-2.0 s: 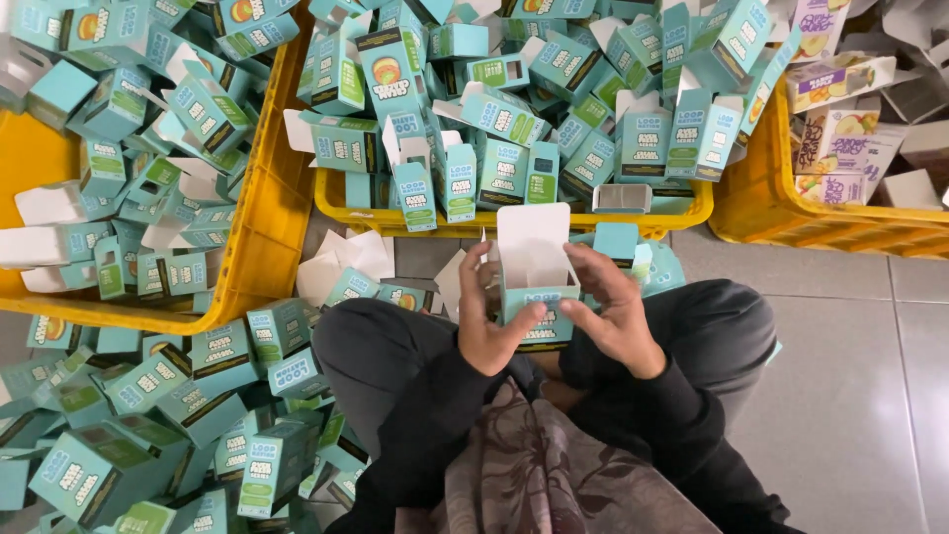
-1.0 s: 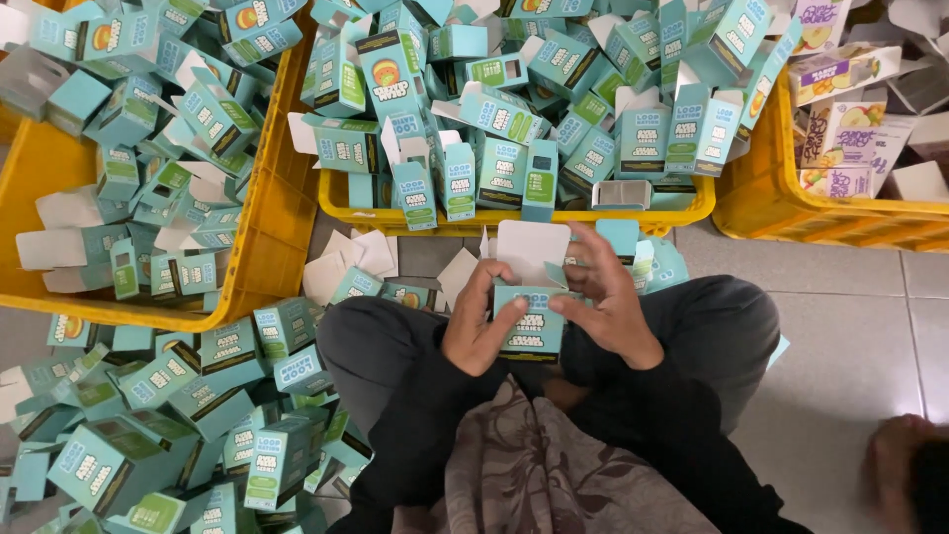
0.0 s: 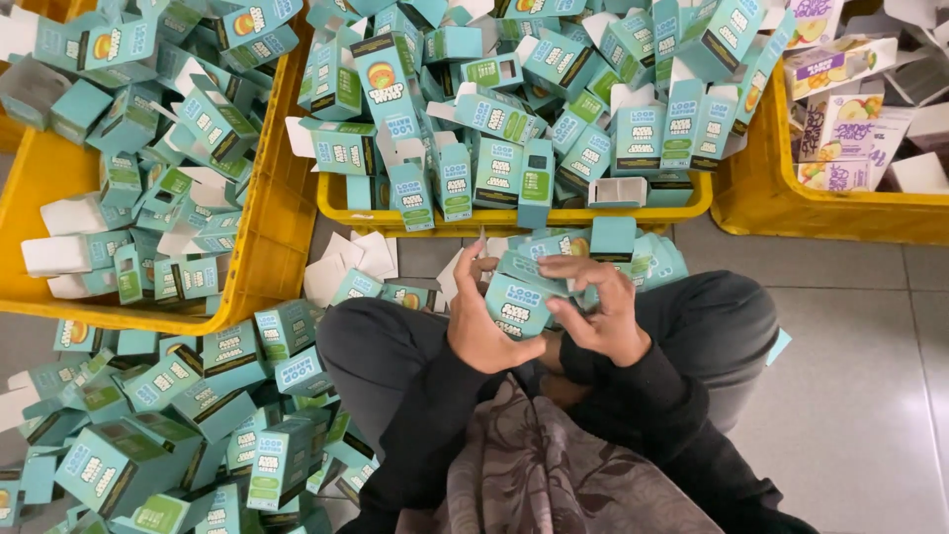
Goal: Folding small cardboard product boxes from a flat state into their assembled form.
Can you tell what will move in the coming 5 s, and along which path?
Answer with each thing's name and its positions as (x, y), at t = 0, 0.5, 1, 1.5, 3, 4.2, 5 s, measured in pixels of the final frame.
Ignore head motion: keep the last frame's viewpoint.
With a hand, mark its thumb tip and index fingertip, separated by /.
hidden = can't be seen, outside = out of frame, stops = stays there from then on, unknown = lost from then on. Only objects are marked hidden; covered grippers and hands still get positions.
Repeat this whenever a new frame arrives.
teal product box: (522, 297) (528, 292) (529, 292) (528, 292) (255, 354) (273, 363) (273, 363)
left hand: (541, 336)/(478, 242) (544, 327)/(473, 242) (547, 328)/(472, 242) (543, 324)/(461, 236) (245, 358)/(225, 345) (272, 354)/(245, 338) (391, 340)/(371, 323)
right hand: (543, 301)/(573, 292) (552, 276)/(530, 253) (546, 272)/(530, 249) (535, 295)/(517, 253) (580, 90)/(569, 67) (551, 84)/(584, 47) outside

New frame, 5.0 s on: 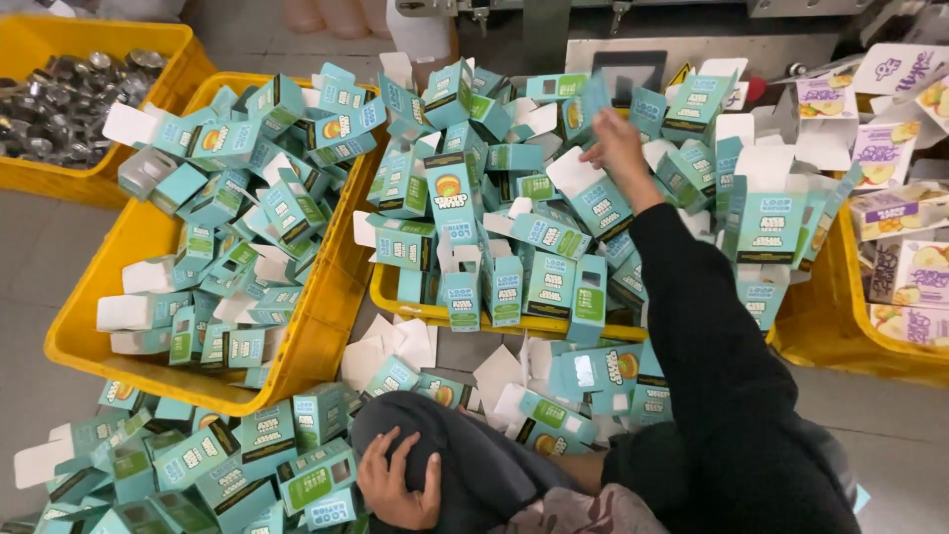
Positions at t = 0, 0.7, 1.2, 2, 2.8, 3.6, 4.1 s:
teal box with burger picture: (596, 104) (624, 217) (637, 197) stops
teal product box: hidden hidden hidden (394, 321) (362, 370) (387, 376) (466, 200)
left hand: (436, 460)/(418, 439) (451, 383)/(411, 362) (429, 374)/(416, 364) (439, 347)/(366, 335) (375, 373)/(328, 373) (397, 383)/(347, 375) (489, 211)/(434, 199)
right hand: (597, 119)/(601, 107) (696, 209)/(659, 191) (480, 183)/(475, 156) (408, 361)/(412, 293) (437, 352)/(429, 336) (433, 339)/(436, 343) (445, 375)/(452, 382)

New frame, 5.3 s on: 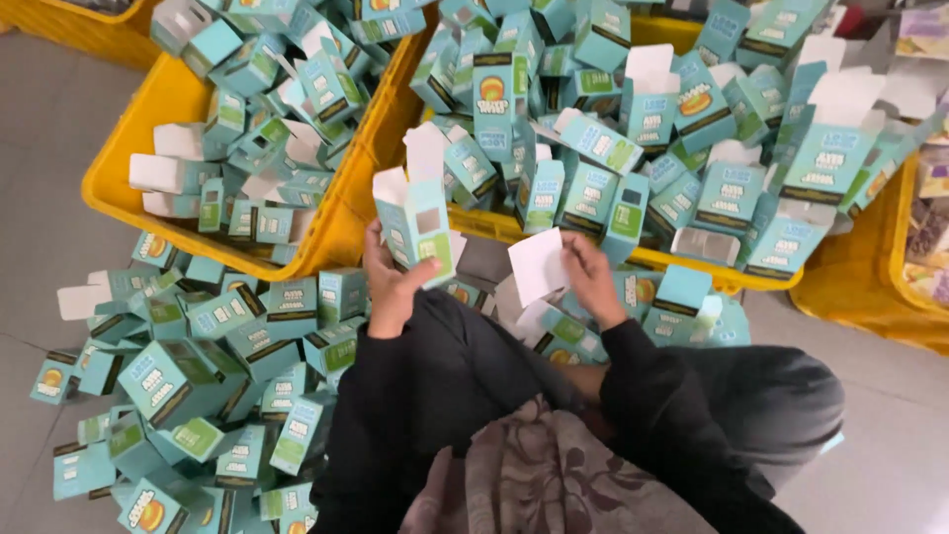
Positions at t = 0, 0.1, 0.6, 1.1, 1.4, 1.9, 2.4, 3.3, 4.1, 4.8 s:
teal product box: (415, 225) (440, 264) (645, 391) (604, 356) (587, 320) (574, 318) (562, 311) (573, 313) (569, 318) (590, 359)
white cardboard insert: (538, 266) (556, 268) (621, 316) (696, 296) (739, 284) (615, 355) (587, 349) (582, 325) hidden hidden
left hand: (439, 262)/(396, 220) (480, 316)/(442, 268) (647, 429)/(637, 352) (620, 423)/(606, 348) (604, 363)/(562, 293) (577, 310)/(535, 285) (535, 300)/(532, 298) (586, 310)/(542, 289) (580, 329)/(527, 289) (614, 407)/(571, 325)
right hand: (565, 254)/(554, 240) (589, 250)/(575, 237) (629, 321)/(638, 290) (606, 371)/(609, 333) (727, 304)/(757, 272) (615, 361)/(596, 345) (603, 339)/(589, 325) (599, 332)/(598, 344) (576, 366)/(568, 307) (618, 390)/(623, 339)

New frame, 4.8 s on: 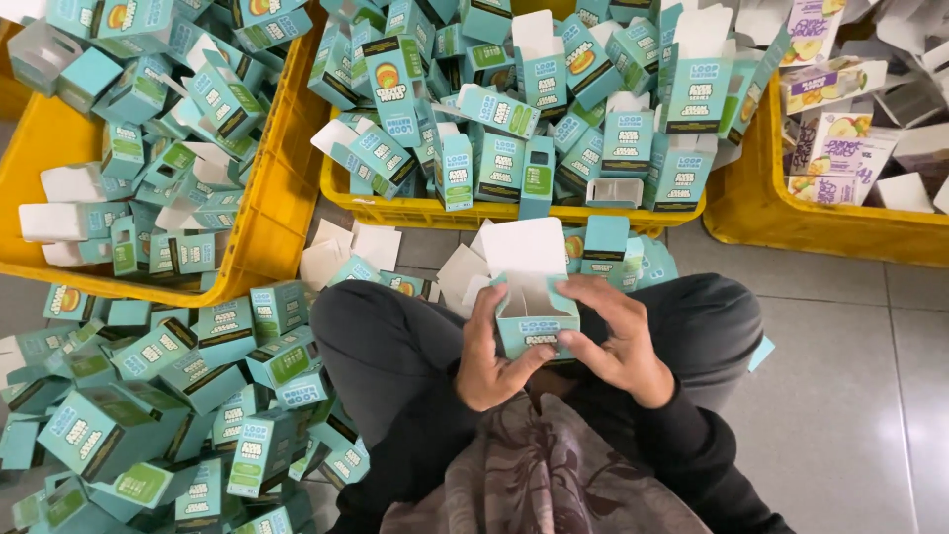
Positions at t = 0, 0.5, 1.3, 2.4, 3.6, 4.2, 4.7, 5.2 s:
teal product box: (534, 311) (532, 319) (537, 306) (534, 336) (325, 210) stops
teal product box: (682, 174) (682, 174) (682, 174) (682, 174) (671, 162) (573, 213) (313, 250) (297, 265)
left hand: (560, 350)/(510, 280) (528, 324)/(507, 270) (564, 340)/(492, 255) (557, 359)/(515, 275) (365, 245)/(332, 224) (514, 291)/(473, 247) (348, 245)/(299, 246) (338, 257)/(287, 263)
right hand: (560, 333)/(559, 285) (556, 316)/(601, 270) (552, 283)/(548, 266) (546, 345)/(537, 307) (661, 196)/(698, 144) (561, 242)/(604, 177) (436, 267)/(430, 244) (393, 251)/(407, 254)

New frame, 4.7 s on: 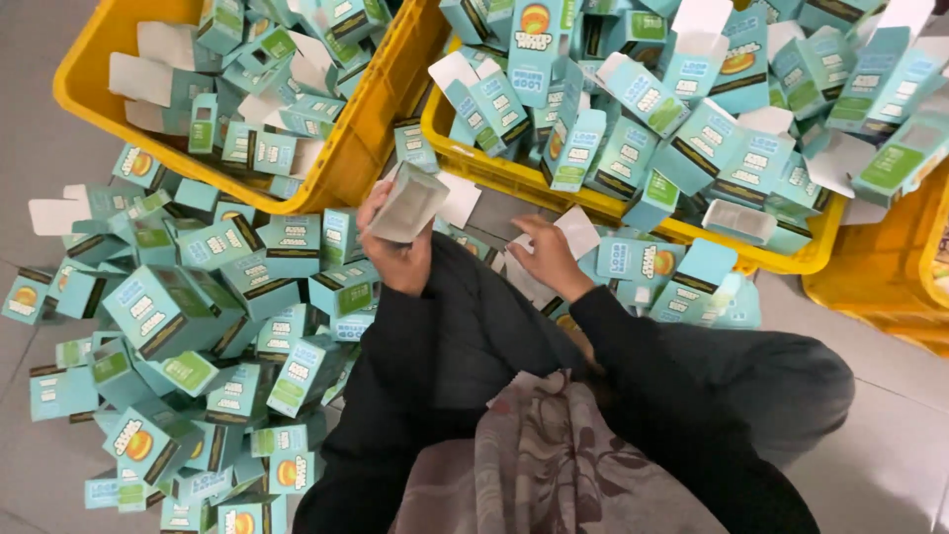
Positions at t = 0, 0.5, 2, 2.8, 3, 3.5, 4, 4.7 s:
teal product box: (406, 205) (386, 215) (396, 223) (626, 260) (631, 259) (633, 267) (620, 260) (595, 257)
white cardboard insert: hidden hidden (809, 359) (728, 326) (664, 284) (601, 290) (592, 273) (581, 253)
left hand: (437, 205)/(388, 195) (423, 215)/(371, 209) (421, 232)/(380, 217) (607, 274)/(589, 228) (598, 276)/(596, 238) (604, 300)/(597, 236) (603, 290)/(582, 234) (598, 291)/(562, 225)
right hand: (510, 244)/(509, 218) (456, 211)/(468, 217) (812, 373)/(824, 342) (729, 334)/(728, 320) (680, 295)/(652, 276) (642, 280)/(607, 262) (607, 266)/(606, 277) (686, 285)/(683, 266)

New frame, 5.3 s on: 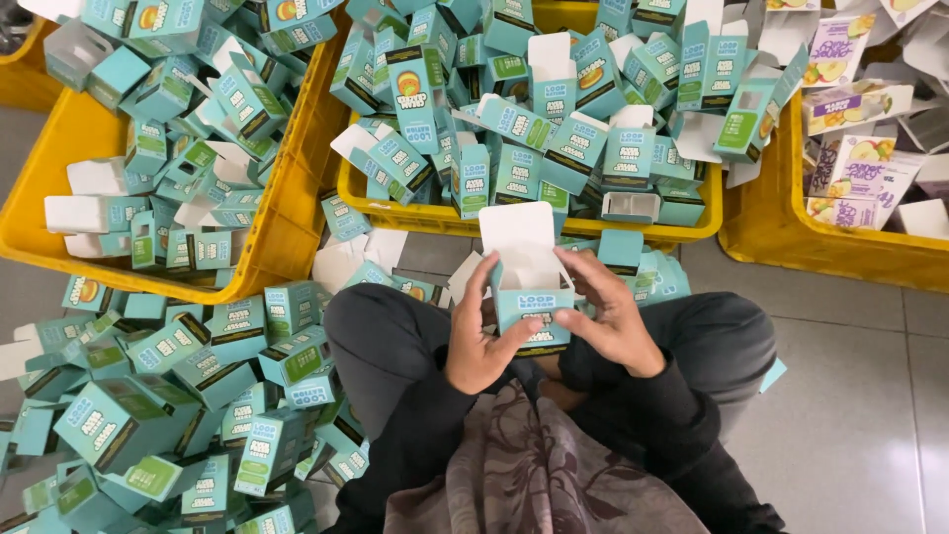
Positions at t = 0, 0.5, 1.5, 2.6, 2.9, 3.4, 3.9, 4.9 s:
teal product box: (534, 304) (541, 329) (527, 296) (523, 294) (533, 301) (410, 252) (346, 244) (346, 244)
left hand: (537, 322)/(490, 250) (546, 340)/(525, 305) (545, 332)/(464, 251) (559, 320)/(450, 242) (562, 332)/(467, 250) (443, 272)/(375, 218) (346, 253)/(290, 211) (436, 263)/(381, 213)
right hand: (550, 308)/(552, 246) (566, 329)/(575, 312) (538, 289)/(538, 256) (539, 303)/(547, 275) (542, 310)/(554, 281) (547, 302)/(562, 239) (698, 187)/(695, 175) (493, 241)/(477, 218)

